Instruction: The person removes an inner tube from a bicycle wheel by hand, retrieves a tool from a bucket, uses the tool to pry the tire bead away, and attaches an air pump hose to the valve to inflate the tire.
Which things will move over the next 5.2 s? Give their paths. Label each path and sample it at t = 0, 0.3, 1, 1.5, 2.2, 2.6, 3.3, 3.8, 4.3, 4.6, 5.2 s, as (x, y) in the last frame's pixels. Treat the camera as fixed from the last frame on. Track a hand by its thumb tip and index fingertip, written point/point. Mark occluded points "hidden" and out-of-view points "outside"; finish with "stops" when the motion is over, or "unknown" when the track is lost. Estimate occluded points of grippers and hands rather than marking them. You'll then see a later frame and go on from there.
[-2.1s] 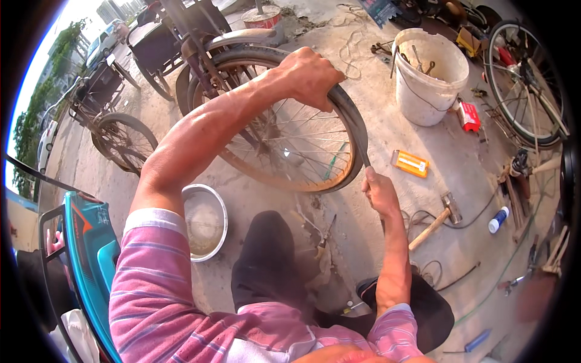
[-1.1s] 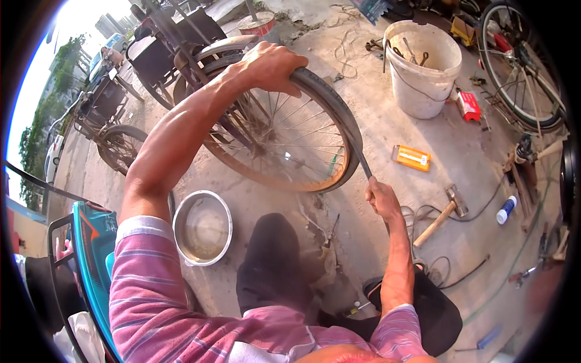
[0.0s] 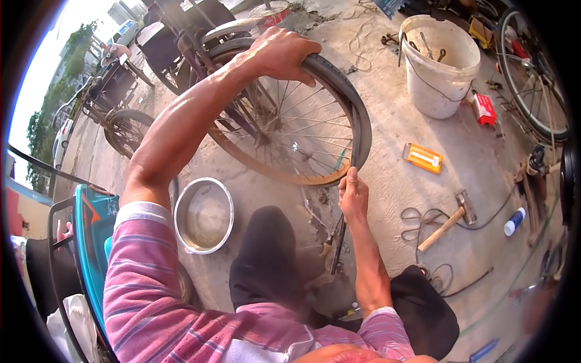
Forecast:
long metal tire lever: (345, 216) (379, 207) (362, 214) (350, 214) (363, 206) (369, 211) (372, 151) (386, 199) (365, 206) (371, 142) (384, 193)
left hand: (308, 80)/(304, 57) (304, 80)/(303, 58) (317, 88)/(314, 67) (326, 88)/(323, 67) (331, 95)/(332, 76) (330, 102)/(334, 82) (300, 71)/(299, 50) (307, 76)/(312, 50) (318, 85)/(315, 62) (319, 87)/(314, 64) (324, 86)/(318, 65)
right hand: (356, 168)/(344, 190) (369, 162)/(366, 185) (361, 165)/(354, 188) (354, 157)/(347, 180) (361, 153)/(352, 176) (362, 159)/(356, 180) (373, 151)/(370, 175) (370, 149)/(369, 172) (360, 153)/(354, 175) (373, 143)/(374, 169) (366, 137)/(366, 161)

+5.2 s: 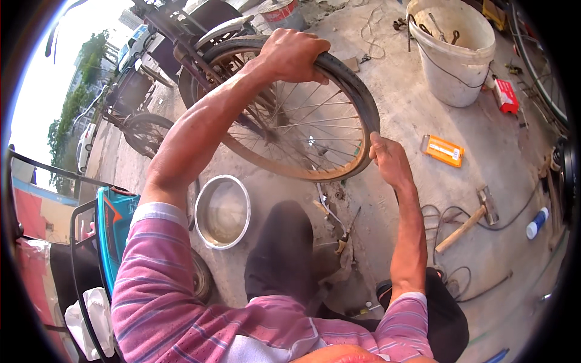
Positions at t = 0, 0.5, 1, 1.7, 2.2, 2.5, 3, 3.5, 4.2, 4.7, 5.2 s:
long metal tire lever: (396, 192) (382, 201) (386, 211) (374, 208) (382, 202) (379, 206) (383, 203) (387, 200) (390, 201) (366, 207) (403, 181)
left hand: (324, 80)/(315, 57) (337, 93)/(332, 68) (298, 72)/(292, 53) (311, 81)/(303, 56) (316, 80)/(307, 56) (320, 84)/(311, 60) (328, 90)/(321, 66) (298, 70)/(301, 49) (306, 72)/(298, 45) (322, 81)/(309, 54) (308, 75)/(296, 50)
right hand: (374, 132)/(376, 157) (369, 142)/(366, 163) (375, 154)/(370, 177) (367, 152)/(362, 172) (365, 138)/(365, 163) (368, 140)/(364, 163) (365, 136)/(363, 157) (375, 141)/(373, 163) (377, 140)/(374, 164) (364, 144)/(358, 167) (373, 121)/(378, 150)

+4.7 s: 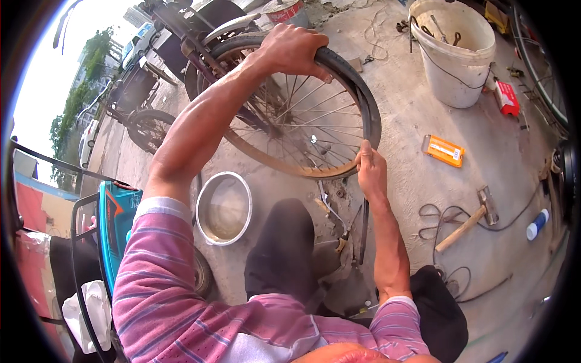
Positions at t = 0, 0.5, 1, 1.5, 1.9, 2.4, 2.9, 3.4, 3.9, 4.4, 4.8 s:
long metal tire lever: (366, 203) (402, 177) (393, 186) (369, 195) (389, 189) (378, 196) (387, 199) (381, 204) (376, 210) (394, 194) (378, 198)
left hand: (325, 79)/(313, 52) (312, 72)/(301, 48) (324, 79)/(309, 52) (333, 84)/(319, 57) (337, 83)/(325, 56) (340, 93)/(335, 67) (344, 50)/(315, 54) (322, 67)/(317, 47) (332, 66)/(313, 49) (338, 54)/(314, 50) (352, 61)/(318, 57)
right hand: (365, 141)/(359, 164) (374, 119)/(379, 147) (371, 127)/(372, 154) (357, 129)/(357, 155) (371, 128)/(370, 153) (363, 131)/(361, 149) (372, 136)/(368, 157) (372, 134)/(369, 156) (366, 139)/(360, 161) (372, 129)/(371, 156) (365, 136)/(362, 162)

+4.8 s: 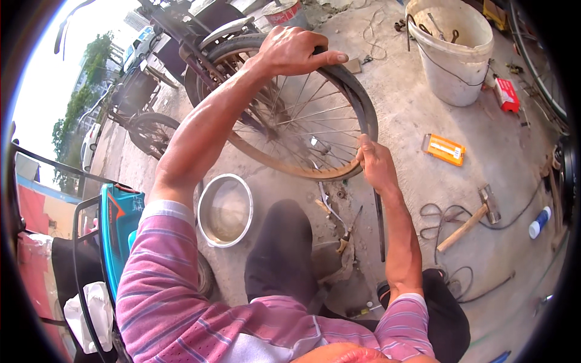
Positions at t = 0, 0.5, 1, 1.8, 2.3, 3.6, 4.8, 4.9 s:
rusty spoked bicycle wheel with tire: (289, 111) (285, 111) (282, 109) (277, 114) (284, 112) (286, 112) (283, 106) (286, 106)
long metal tire lever: (378, 198) (390, 187) (397, 186) (387, 184) (410, 192) (335, 219) stops
left hand: (347, 60)/(314, 57) (339, 50)/(310, 51) (360, 59)/(329, 53) (368, 73)/(333, 62) (348, 51)/(322, 50) (312, 85)/(325, 83) (341, 126)/(353, 121) (342, 134)/(350, 127)
right hand: (363, 136)/(361, 161) (361, 121)/(364, 143) (372, 120)/(373, 145) (374, 126)/(371, 148) (417, 161)/(405, 179) (383, 114)/(368, 124) (352, 138)/(367, 133) (349, 142)/(365, 137)

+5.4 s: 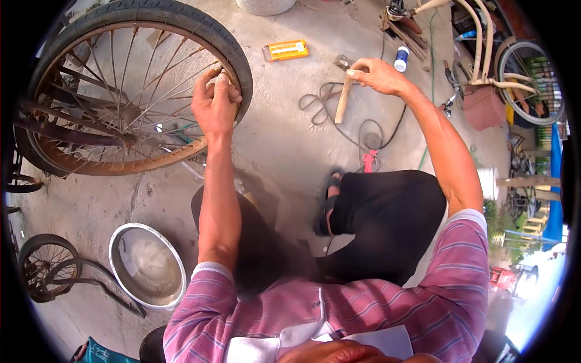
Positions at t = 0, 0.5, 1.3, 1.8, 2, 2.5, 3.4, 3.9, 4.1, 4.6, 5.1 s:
rusty spoked bicycle wheel with tire: (136, 91) (170, 79) (163, 93) (168, 84) (168, 85) (149, 74) (116, 110) (108, 124) (104, 150) (97, 145) (97, 145)
air inflator hose with gauge and red handle: (371, 142) (371, 142) (371, 142) (362, 149) (353, 157) (375, 153) (248, 128) (235, 164) (221, 178) (204, 178) (195, 182)
left hand: (223, 75)/(221, 70) (222, 86)/(218, 79) (210, 87)/(203, 83) (215, 89)/(210, 83) (217, 89)/(211, 80) (227, 82)/(219, 72) (206, 81)/(221, 74) (203, 96)/(225, 100) (181, 111)/(203, 111) (144, 137)/(161, 131) (132, 151)/(146, 146)
right hand: (349, 75)/(353, 75) (376, 154)/(376, 162) (367, 138)/(379, 140) (362, 147)/(369, 146) (372, 149)/(375, 152) (381, 140)/(380, 144) (255, 113)/(265, 113) (190, 60)/(183, 53) (170, 96)/(165, 99) (202, 86)/(203, 89) (205, 39)/(205, 40)

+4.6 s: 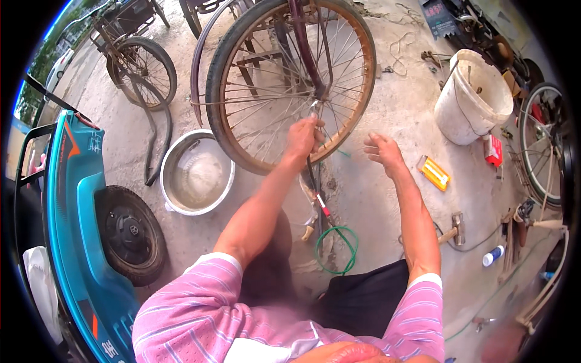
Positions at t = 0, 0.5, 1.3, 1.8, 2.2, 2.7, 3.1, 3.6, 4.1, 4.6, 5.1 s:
rusty spoked bicycle wheel with tire: (290, 83) (290, 83) (320, 85) (329, 96) (331, 105) (333, 84) (327, 88) (324, 90) (330, 85) (325, 88) (339, 117)
air inflator hose with gauge and red handle: (310, 183) (300, 178) (293, 176) (310, 180) (318, 189) (306, 168) (303, 170) (300, 175) (330, 174) (332, 173) (304, 159)
left hand: (311, 116)/(322, 127) (293, 113)/(302, 122) (288, 111)/(289, 120) (338, 143)/(345, 150) (365, 169)/(365, 168) (371, 170)/(370, 165) (367, 168)/(366, 160) (359, 174)/(350, 169) (343, 149)/(355, 161) (342, 147)/(347, 159) (360, 149)/(355, 163)
right hand: (371, 135)/(367, 137) (402, 110)/(400, 111) (397, 142)/(399, 133) (388, 159)/(392, 148) (381, 169)/(382, 160) (383, 162)/(384, 157) (381, 160)/(383, 156) (377, 160)/(381, 159) (364, 161)/(368, 157) (357, 166)/(362, 160) (371, 176)/(373, 169)

